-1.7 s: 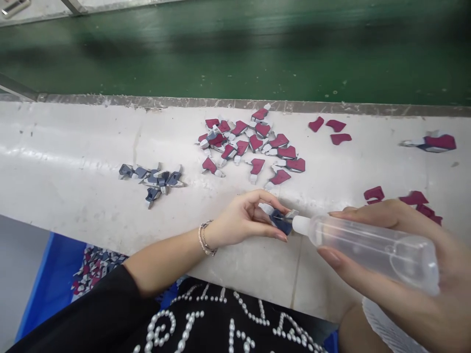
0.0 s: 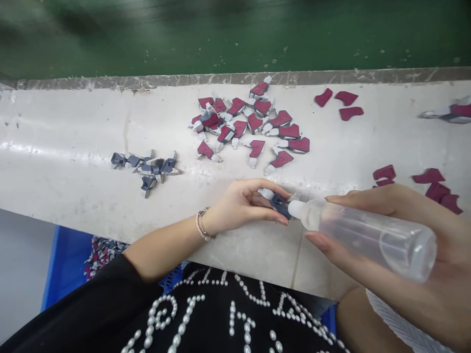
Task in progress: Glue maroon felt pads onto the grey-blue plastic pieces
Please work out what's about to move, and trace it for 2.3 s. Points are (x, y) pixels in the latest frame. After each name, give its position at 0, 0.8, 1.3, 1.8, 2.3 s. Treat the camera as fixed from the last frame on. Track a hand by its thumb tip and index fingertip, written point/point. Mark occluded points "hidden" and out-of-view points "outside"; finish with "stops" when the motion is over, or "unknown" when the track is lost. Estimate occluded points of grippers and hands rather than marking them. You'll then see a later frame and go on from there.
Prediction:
clear plastic glue bottle: (365, 234) (379, 247) (392, 249) (392, 244) (387, 237)
left hand: (289, 224)/(287, 198) (284, 231)/(284, 201) (279, 226)/(278, 195) (283, 233)/(280, 203) (284, 236)/(280, 206)
right hand: (310, 233)/(334, 217) (321, 250)/(340, 231) (327, 251)/(350, 231) (328, 241)/(355, 227) (333, 243)/(352, 223)

